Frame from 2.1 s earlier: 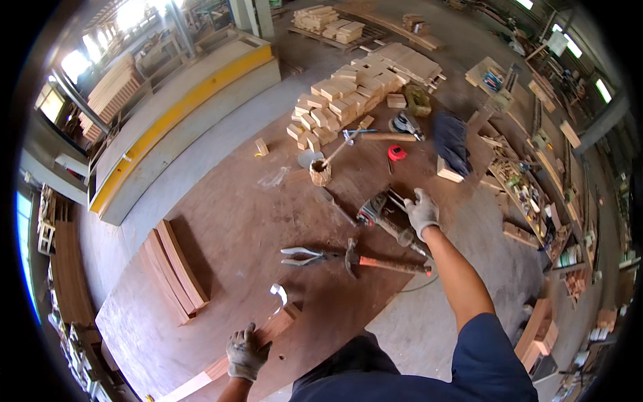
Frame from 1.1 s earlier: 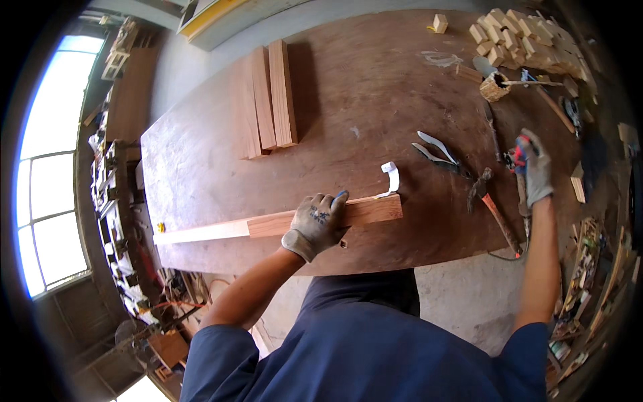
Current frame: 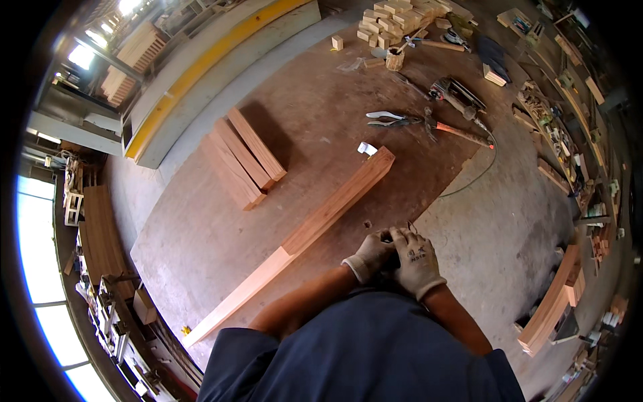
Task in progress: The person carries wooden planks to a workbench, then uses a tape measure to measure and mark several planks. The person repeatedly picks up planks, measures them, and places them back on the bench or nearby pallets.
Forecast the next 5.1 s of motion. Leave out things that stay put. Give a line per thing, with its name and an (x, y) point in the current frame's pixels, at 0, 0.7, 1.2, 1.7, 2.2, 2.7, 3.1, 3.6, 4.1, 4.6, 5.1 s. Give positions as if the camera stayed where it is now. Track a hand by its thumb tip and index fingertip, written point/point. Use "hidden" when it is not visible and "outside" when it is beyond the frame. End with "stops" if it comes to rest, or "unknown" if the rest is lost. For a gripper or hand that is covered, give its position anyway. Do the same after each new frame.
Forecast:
red tape measure: (394, 244) (442, 249) (437, 239) (436, 241) (435, 241) (435, 240) (439, 239) (454, 235) (455, 235) (455, 236) (445, 256)
short reddish wooden plank: (340, 202) (339, 200) (340, 202) (340, 202) (340, 202) (340, 202) (345, 209) (349, 222) (350, 223) (351, 223) (335, 195)
left hand: (407, 238)/(405, 238) (343, 206)/(328, 181) (342, 218)/(331, 193) (341, 217)/(331, 192) (342, 218)/(330, 192) (342, 217)/(331, 189) (349, 215)/(344, 198) (355, 228)/(354, 214) (355, 229)/(354, 217) (357, 230)/(353, 218) (334, 219)/(327, 183)
right hand: (390, 264)/(396, 227) (438, 248)/(438, 250) (434, 235)/(438, 239) (433, 238)/(437, 242) (434, 238)/(437, 242) (433, 238)/(437, 242) (436, 237)/(439, 242) (450, 234)/(457, 235) (450, 234)/(456, 237) (451, 236)/(457, 239) (442, 253)/(440, 259)

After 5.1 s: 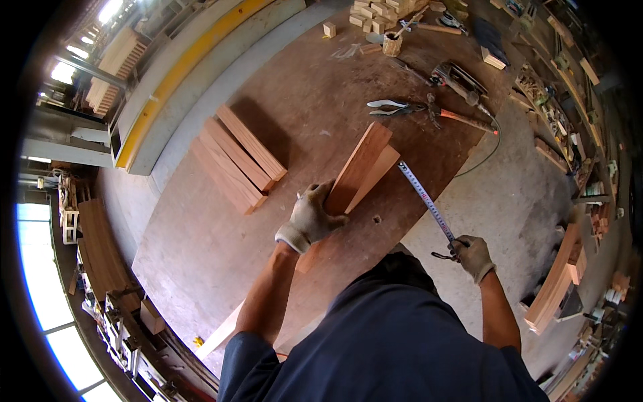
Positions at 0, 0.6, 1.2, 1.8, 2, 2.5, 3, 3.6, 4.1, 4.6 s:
red tape measure: (458, 247) (446, 260) (437, 264) (438, 265) (437, 265) stops
left hand: (344, 218)/(333, 181) (351, 213)/(339, 181) (348, 212)/(337, 189) (350, 209)/(338, 187) (350, 209)/(338, 186) (349, 204)/(336, 171) (352, 207)/(341, 182) (354, 205)/(343, 180) (360, 199)/(350, 174) (366, 192)/(356, 169)
right hand: (453, 243)/(451, 249) (442, 256)/(438, 261) (434, 260)/(431, 265) (434, 260)/(431, 266) (433, 260)/(430, 266) (432, 263)/(429, 267) stops

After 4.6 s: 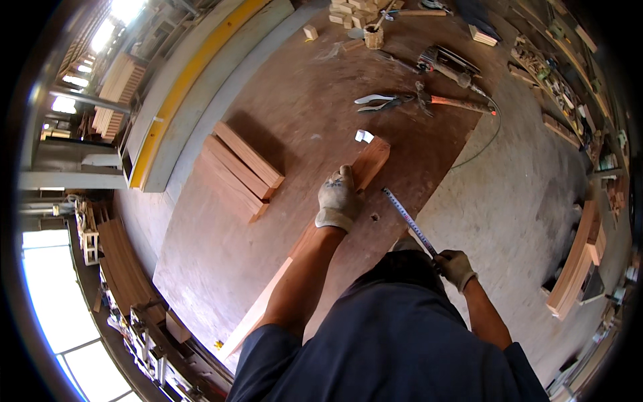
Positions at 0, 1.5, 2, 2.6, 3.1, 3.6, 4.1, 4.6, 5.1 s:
red tape measure: (440, 261) (445, 259) (446, 264) (448, 219) (419, 157) (424, 155) (431, 153) stops
short reddish wooden plank: (341, 198) (331, 212) (338, 202) (349, 190) (329, 196) (328, 197) (348, 225) (334, 213) (337, 206)
long pale wooden plank: (283, 269) (283, 269) (283, 269) (283, 269) (283, 269) (283, 269) (283, 269) (312, 268) (318, 263)
left hand: (361, 191)/(349, 168) (322, 248)/(308, 224) (366, 192)/(353, 167) (362, 188)/(353, 167) (321, 228)/(305, 196) (316, 237)/(300, 207) (334, 262)/(322, 230) (329, 248)/(321, 210) (350, 218)/(335, 191)
right hand: (436, 258)/(434, 262) (439, 255)/(437, 259) (440, 262)/(439, 266) (443, 205)/(438, 210) (416, 153)/(420, 147) (402, 165)/(407, 140) (395, 231)/(402, 212) (387, 226)/(406, 191) (392, 231)/(404, 193)

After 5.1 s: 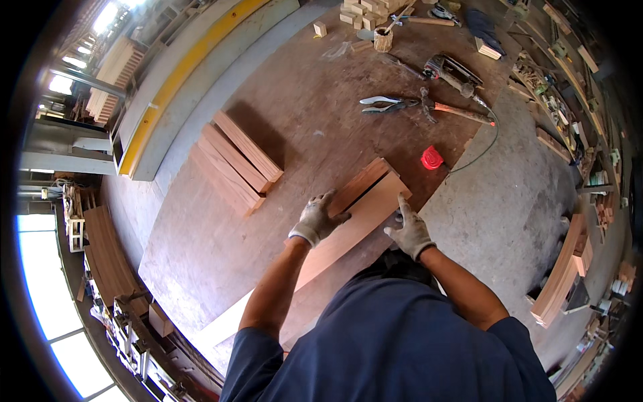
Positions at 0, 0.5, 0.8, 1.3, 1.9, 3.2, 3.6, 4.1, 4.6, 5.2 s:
red tape measure: (431, 158) (431, 158) (431, 158) (431, 158) (431, 158) (431, 158) (431, 158) (419, 171) (420, 233) (448, 257)
left hand: (348, 217)/(333, 190) (365, 226)/(344, 188) (369, 242)/(357, 197) (369, 235)/(360, 194) (395, 282)/(399, 256) (417, 283)/(415, 267) (398, 254)/(394, 237) (392, 220)/(390, 214) (412, 244)/(414, 234) (374, 179)/(363, 166)
right hand: (388, 232)/(401, 195) (389, 234)/(399, 195) (391, 234)/(398, 195) (408, 249)/(419, 224) (437, 320)/(439, 318) (466, 276)/(471, 271) (432, 186)/(445, 164) (415, 176)/(416, 160) (412, 234)/(421, 212) (442, 260)/(439, 260)

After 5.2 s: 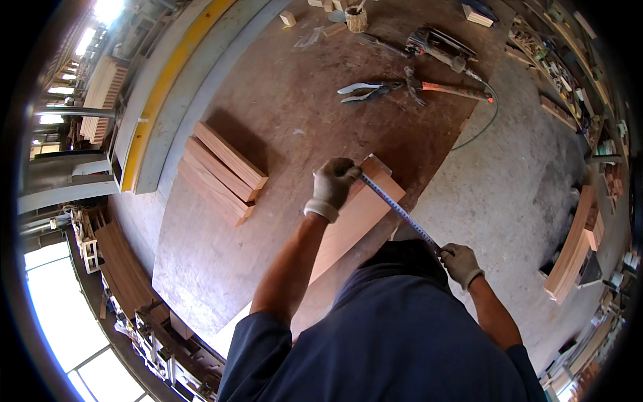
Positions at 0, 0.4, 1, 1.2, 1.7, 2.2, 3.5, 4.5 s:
left hand: (361, 175)/(349, 162) (385, 219)/(359, 171) (385, 217)/(357, 173) (378, 227)/(347, 187) (363, 238)/(338, 202) (364, 237)/(338, 203) unknown

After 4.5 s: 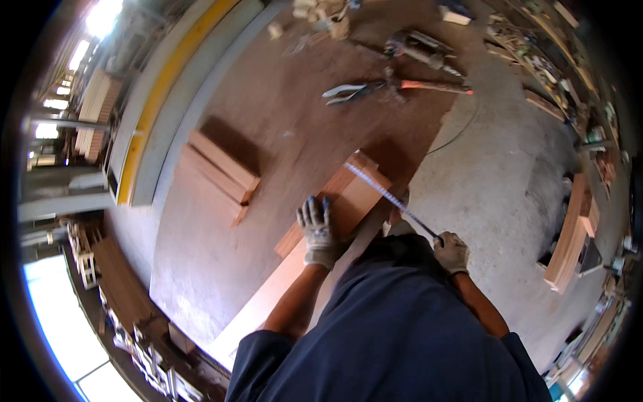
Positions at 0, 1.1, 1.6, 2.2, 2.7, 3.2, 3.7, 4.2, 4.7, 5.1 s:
red tape measure: (442, 242) (433, 346) (424, 360) (449, 360) (478, 364) (542, 355) (558, 347) (570, 341) (580, 330) (588, 314)
left hand: (352, 232)/(324, 200) (373, 234)/(352, 213) (429, 260)/(426, 256) (531, 303)/(527, 298) (522, 292)/(517, 285) (532, 304)/(528, 300) (581, 290)/(579, 290) (563, 305)/(560, 303) (588, 287)/(587, 286) (595, 274)/(593, 274)
right hand: (434, 240)/(438, 240) (438, 339)/(431, 342) (429, 355)/(423, 356) (451, 355)/(447, 355) (481, 361)/(477, 363) (545, 352)/(544, 352) (519, 352)/(515, 352) (572, 336)/(571, 337) (581, 325)/(581, 327) (589, 310)/(588, 311)

